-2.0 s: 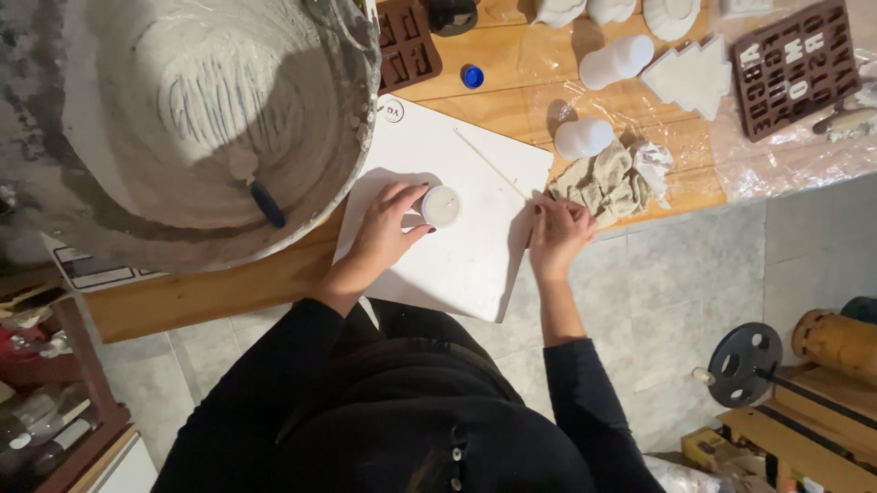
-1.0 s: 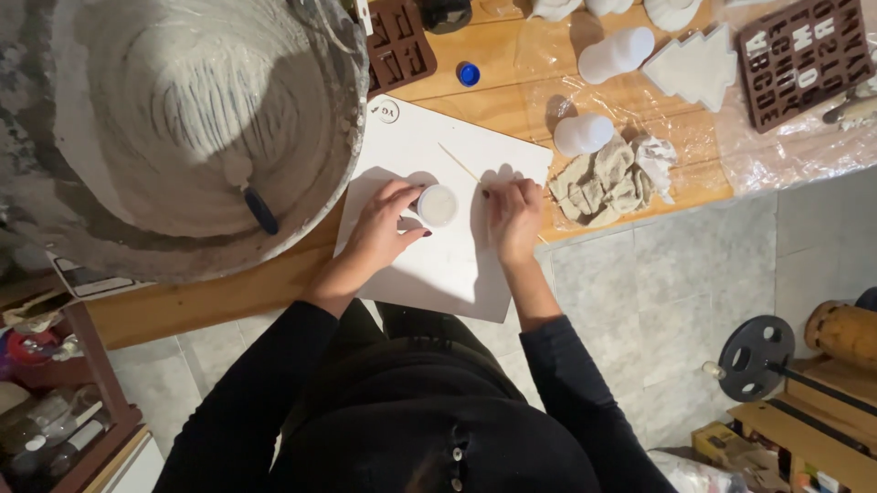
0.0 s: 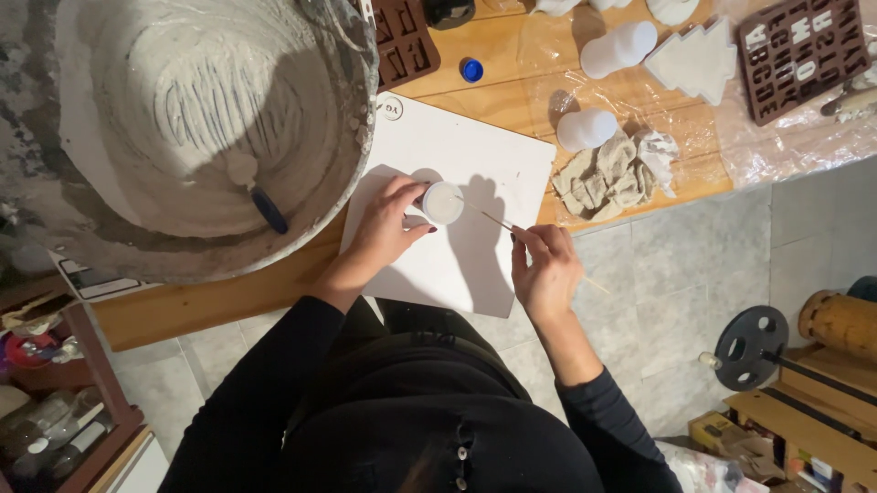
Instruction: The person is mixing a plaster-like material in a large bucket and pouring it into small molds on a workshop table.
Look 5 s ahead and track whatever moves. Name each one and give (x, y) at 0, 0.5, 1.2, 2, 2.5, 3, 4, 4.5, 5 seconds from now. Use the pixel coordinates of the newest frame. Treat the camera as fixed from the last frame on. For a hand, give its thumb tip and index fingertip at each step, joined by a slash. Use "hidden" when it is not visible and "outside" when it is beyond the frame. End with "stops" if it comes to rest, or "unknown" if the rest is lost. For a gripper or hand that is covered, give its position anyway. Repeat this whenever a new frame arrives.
small round plaster-filled mold: (443, 204) (441, 202) (442, 202) (424, 212) (446, 197) (450, 198) (445, 190) stops
thin wooden skewer: (529, 241) (522, 236) (518, 235) (336, 98) (284, 76) stops
left hand: (430, 230)/(425, 188) (431, 229)/(426, 187) (431, 229)/(426, 187) (432, 228)/(432, 187) (433, 222)/(432, 182) (432, 224)/(433, 180) (430, 218)/(430, 181) (409, 227)/(410, 189) (398, 240)/(407, 201)
right hand: (519, 239)/(516, 230) (514, 235)/(514, 227) (511, 237)/(509, 227) (382, 124)/(352, 84) (455, 228)/(470, 196) (460, 231)/(473, 187) (469, 229)/(474, 190) (453, 240)/(456, 199) (540, 212)/(571, 193)

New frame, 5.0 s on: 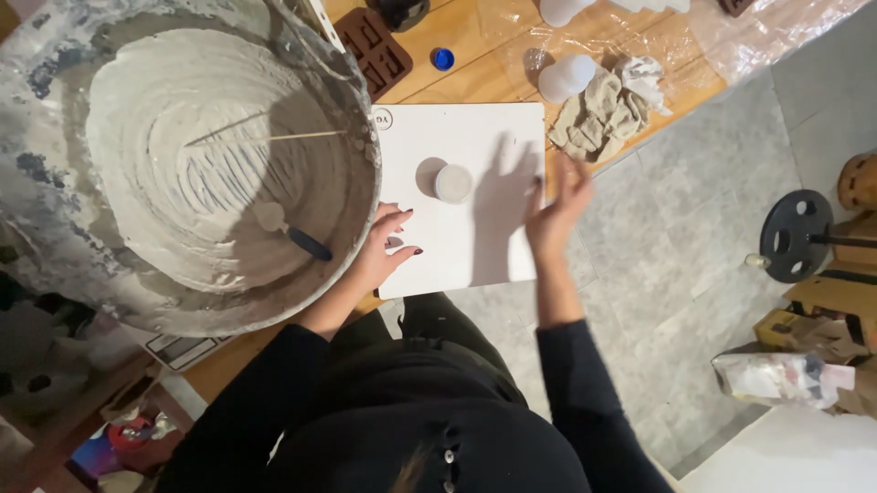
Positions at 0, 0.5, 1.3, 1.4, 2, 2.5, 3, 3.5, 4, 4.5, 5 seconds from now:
small round plaster-filled mold: (452, 183) (452, 183) (446, 195) (446, 196) (451, 198) (454, 201) (451, 203) (449, 196) (455, 191) stops
left hand: (416, 251)/(412, 214) (438, 241)/(427, 207) (417, 224)/(412, 191) (419, 225)/(414, 191) (422, 210)/(420, 173) (429, 224)/(420, 189) (445, 227)/(437, 191) (442, 218)/(439, 182) (445, 211)/(443, 178) stops
right hand: (539, 180)/(561, 151) (595, 145)/(597, 144) (498, 173)/(481, 166) (497, 173)/(476, 171) (489, 221)/(473, 200) (495, 208)/(482, 186) (460, 225)/(462, 183) (459, 219)/(458, 179) (464, 214)/(462, 171) (467, 208)/(470, 175) (465, 207)/(470, 173)

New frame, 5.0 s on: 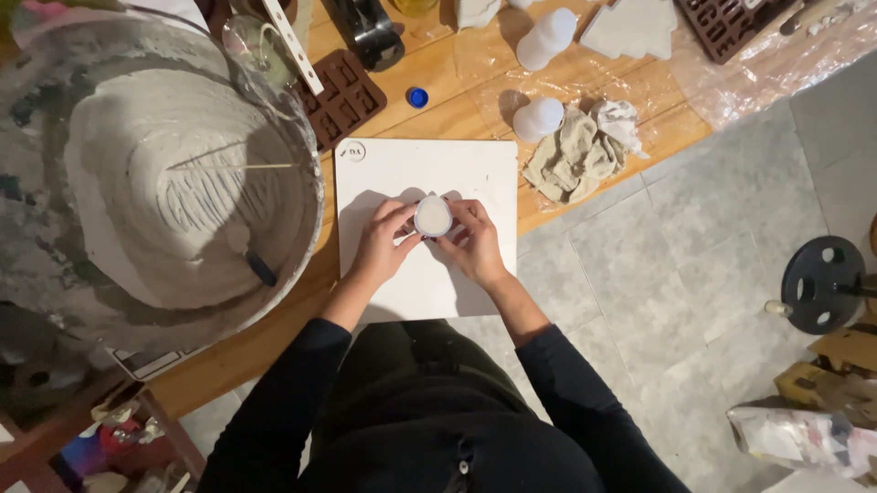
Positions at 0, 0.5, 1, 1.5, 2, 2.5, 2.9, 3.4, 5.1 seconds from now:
small round plaster-filled mold: (433, 216) (431, 217) (432, 214) (439, 203) (476, 85) (466, 40) stops
white square board: (426, 229) (426, 229) (426, 229) (426, 229) (426, 229) (426, 229) (426, 229) (397, 257) (624, 222)
left hand: (421, 236)/(420, 205) (421, 239)/(418, 210) (419, 234)/(418, 202) (426, 227)/(427, 195) (463, 116)/(463, 76) (437, 116)/(418, 74) (330, 238)/(324, 222) (280, 318)/(285, 306) (153, 322)/(191, 288)
right hand: (437, 237)/(442, 204) (437, 235)/(438, 199) (435, 236)/(444, 207) (445, 229)/(453, 194) (485, 119)/(489, 71) (528, 54)/outside (533, 255)/(528, 246) (482, 297)/(468, 289) (768, 309)/(750, 299)

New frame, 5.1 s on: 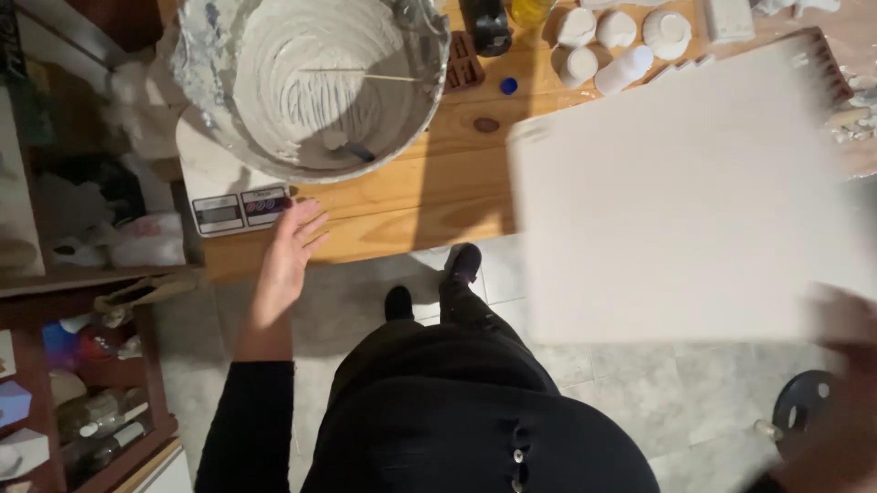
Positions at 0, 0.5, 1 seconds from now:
white square board: (692, 205) (751, 206) (510, 194)
left hand: (287, 211)/(311, 203) (304, 208)/(327, 201) (263, 214)/(287, 207)
right hand: (786, 309)/(771, 303) outside/(870, 310) (587, 246)/(582, 243)

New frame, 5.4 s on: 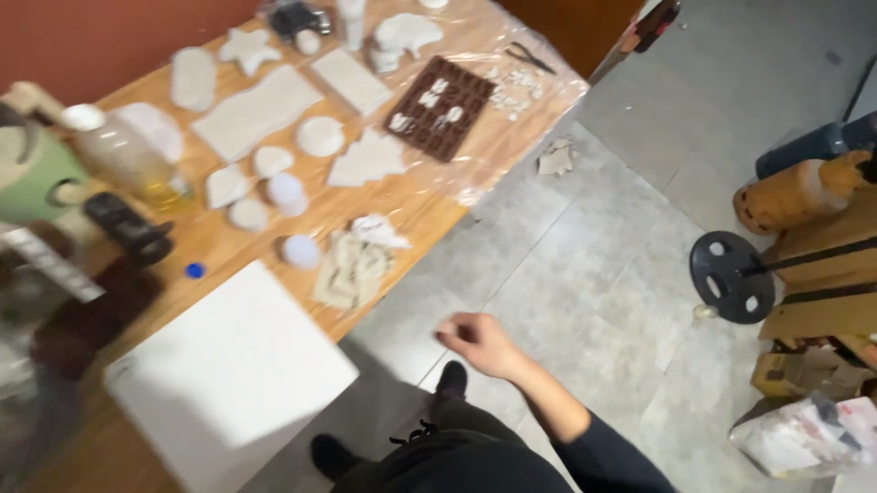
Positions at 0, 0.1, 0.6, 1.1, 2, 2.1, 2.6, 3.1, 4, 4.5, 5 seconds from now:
black metal pliers: (529, 58) (529, 58) (529, 58) (529, 58) (529, 58) (529, 58) (529, 58) (529, 58) (538, 54) outside outside
pile of white plaster fragments: (513, 93) (513, 93) (513, 93) (527, 96) (546, 59) (547, 58) (552, 61) (538, 74) (551, 59) (551, 59) (563, 61)
left hand: outside/(16, 435) (88, 404)/(106, 387) (456, 134)/(451, 118) (501, 99)/(496, 91) (496, 70)/(494, 58) (499, 71)/(496, 58) (500, 73)/(497, 62) (499, 85)/(497, 73) (559, 130)/(557, 117) (548, 129)/(538, 117) (554, 89)/(534, 78)
right hand: (440, 338)/(441, 337) (502, 320)/(501, 320) (553, 231)/(547, 234) (534, 171)/(533, 160) (512, 98)/(519, 69) (505, 114)/(499, 89) (499, 86)/(515, 59) (521, 143)/(512, 111) (549, 65)/(550, 59) (509, 4)/outside (546, 76)/(517, 64)

